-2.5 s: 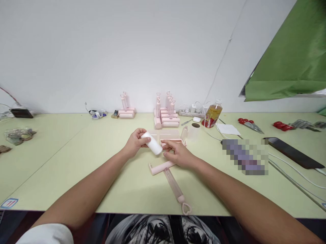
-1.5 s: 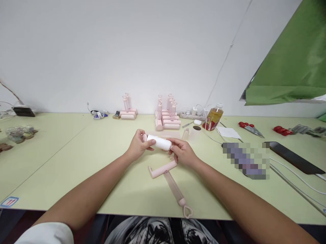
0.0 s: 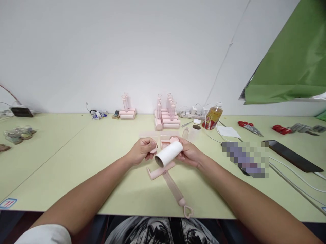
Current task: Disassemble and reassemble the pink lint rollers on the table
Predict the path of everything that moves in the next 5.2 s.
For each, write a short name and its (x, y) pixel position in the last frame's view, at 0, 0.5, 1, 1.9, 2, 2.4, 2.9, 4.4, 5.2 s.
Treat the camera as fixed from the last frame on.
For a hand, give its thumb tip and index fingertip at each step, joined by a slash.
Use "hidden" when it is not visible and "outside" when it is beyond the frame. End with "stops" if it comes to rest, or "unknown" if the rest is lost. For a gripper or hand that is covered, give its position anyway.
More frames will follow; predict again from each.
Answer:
white lint paper roll: (169, 154) (160, 175) (163, 166) (129, 130) (131, 131) (135, 128) stops
round pink end cap: (153, 149) hidden hidden (146, 151) stops
round pink end cap: (174, 140) (167, 153) (152, 147) (156, 147) stops
pink roller housing: (161, 171) (161, 171) (161, 171) (159, 172) (159, 171) (155, 172) (158, 160) (158, 164) (148, 139)
translucent pink handle: (173, 186) (173, 186) (173, 186) (173, 188) (174, 190) (164, 176) (170, 160) hidden (163, 157)
pink heart-shaped handle tip: (187, 209) (187, 209) (187, 209) (187, 210) (187, 210) (189, 190) hidden hidden hidden
left hand: (158, 142)/(155, 149) (167, 152)/(164, 156) (150, 146)/(146, 150) (131, 125)/(122, 117) (133, 127)/(124, 118) (133, 125)/(126, 118) (160, 156)/(161, 157) (163, 164)/(162, 163) (146, 140)/(145, 141)
right hand: (172, 150)/(171, 141) (164, 164)/(157, 151) (168, 156)/(162, 146) (162, 172)/(175, 173) (162, 179)/(178, 177) (168, 181)/(175, 178) (164, 165)/(161, 159) (165, 172)/(168, 169) (165, 165)/(167, 163)

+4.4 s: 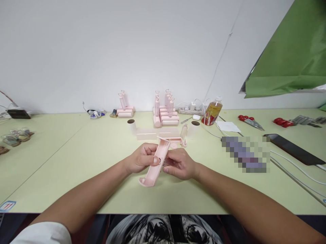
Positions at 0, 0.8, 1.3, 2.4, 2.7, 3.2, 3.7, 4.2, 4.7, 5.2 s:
pink roller housing: (156, 163) (146, 137) (150, 140) stops
translucent pink handle: hidden (162, 155) (151, 163) (152, 161) (152, 160) (153, 159) (153, 158) (154, 158) (154, 158) (157, 153)
left hand: (161, 162)/(160, 161) (145, 138)/(144, 139) (146, 140)/(145, 143) (148, 149)/(150, 145) (146, 147)/(149, 143) (145, 143)/(148, 143) (145, 138)/(140, 137) (138, 146)/(134, 142) (138, 146)/(135, 144) (159, 159)/(165, 155)
right hand: (164, 170)/(167, 167) (163, 163)/(167, 161) (151, 168)/(155, 169) (152, 165)/(154, 167) (152, 165)/(153, 166) (154, 162)/(157, 166) (156, 161)/(157, 164) (155, 163)/(157, 165) (156, 162)/(158, 166) (160, 159)/(155, 158)

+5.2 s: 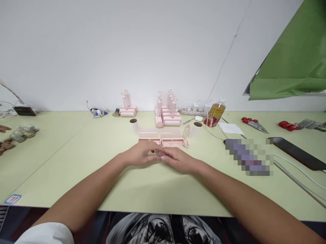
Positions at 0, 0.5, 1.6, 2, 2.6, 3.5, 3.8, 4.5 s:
translucent pink handle: (158, 153) (160, 147) (161, 147) (158, 144) (155, 143) (149, 137) (133, 130) (135, 132)
pink heart-shaped handle tip: hidden (171, 147) (170, 152) (167, 151) (165, 152) (168, 149) (167, 149) (165, 151)
left hand: (161, 159)/(166, 155) (156, 151)/(153, 148) (165, 151)/(158, 151) (155, 143)/(152, 139) (154, 141)/(151, 134) (151, 137)/(149, 139) (135, 128)/(131, 130) (138, 125)/(131, 120)
right hand: (161, 159)/(157, 158) (168, 142)/(168, 146) (168, 153)/(169, 160) (163, 155)/(165, 161) (162, 156)/(164, 162) (163, 151)/(165, 162) (162, 152)/(165, 161) (161, 156)/(164, 161)

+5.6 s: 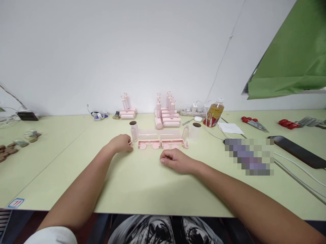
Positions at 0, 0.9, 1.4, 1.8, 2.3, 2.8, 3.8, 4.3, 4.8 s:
left hand: (129, 150)/(128, 147) (122, 133)/(118, 132) (121, 134)/(119, 133) (121, 133)/(119, 133) (120, 135)/(120, 135) (121, 136)/(120, 135) (126, 134)/(126, 132) stops
right hand: (161, 161)/(163, 164) (200, 132)/(199, 130) (194, 132)/(194, 130) (198, 130)/(196, 130) (197, 130)/(195, 131) (197, 132)/(195, 131) stops

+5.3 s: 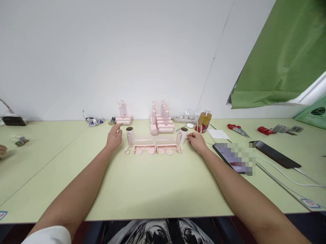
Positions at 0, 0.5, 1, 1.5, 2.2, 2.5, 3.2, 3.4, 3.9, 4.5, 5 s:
white lint paper roll: (130, 134) (127, 134) (121, 122) (170, 143) (170, 144) (169, 144) (164, 149) stops
round pink end cap: (139, 152) (139, 152) (139, 152) (143, 154) (149, 157) (149, 148) (155, 145) (156, 144) (157, 145) (158, 143) (158, 142)
left hand: (120, 130)/(122, 124) (124, 132)/(123, 131) (116, 121)/(114, 123) (161, 154)/(157, 145) (152, 160)/(157, 152) (152, 146)/(156, 141) (155, 149)/(154, 146) (154, 148)/(154, 145) (156, 150)/(157, 145) (159, 159)/(161, 141) (155, 151)/(157, 140)
right hand: (189, 138)/(186, 137) (192, 134)/(191, 133) (192, 130)/(191, 128) (169, 147)/(165, 140) (165, 148)/(166, 145) (165, 149)/(165, 145) (162, 157)/(160, 150) (162, 158)/(159, 149) (161, 160)/(159, 152) (161, 157)/(161, 153) (162, 155)/(162, 152)

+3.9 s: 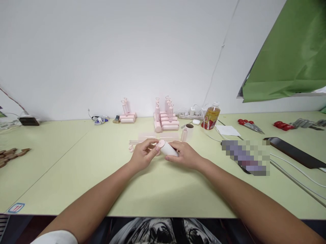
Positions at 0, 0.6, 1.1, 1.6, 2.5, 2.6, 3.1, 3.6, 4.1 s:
white lint paper roll: (169, 148) (169, 148) (169, 147) (171, 145) (173, 146) (173, 145) (176, 138) (172, 141) (171, 143)
round pink end cap: (161, 143) (162, 140) (163, 140) (167, 136) (173, 134) (174, 133) hidden hidden hidden
round pink end cap: (158, 153) (158, 153) (158, 154) (158, 154) (159, 155) (158, 154) (156, 145) stops
left hand: (160, 148)/(160, 143) (163, 157)/(165, 139) (159, 149)/(161, 137) (158, 158)/(157, 163) (161, 157)/(161, 155) (161, 157)/(159, 154) (155, 146)/(157, 137) (158, 148)/(158, 137) (159, 148)/(159, 138)
right hand: (166, 158)/(163, 150) (165, 155)/(165, 151) (166, 153)/(166, 150) (167, 148)/(168, 145) (172, 145)/(172, 133) (172, 144)/(173, 134) (182, 135)/(186, 129) (178, 140)/(177, 136) (176, 140)/(175, 137)

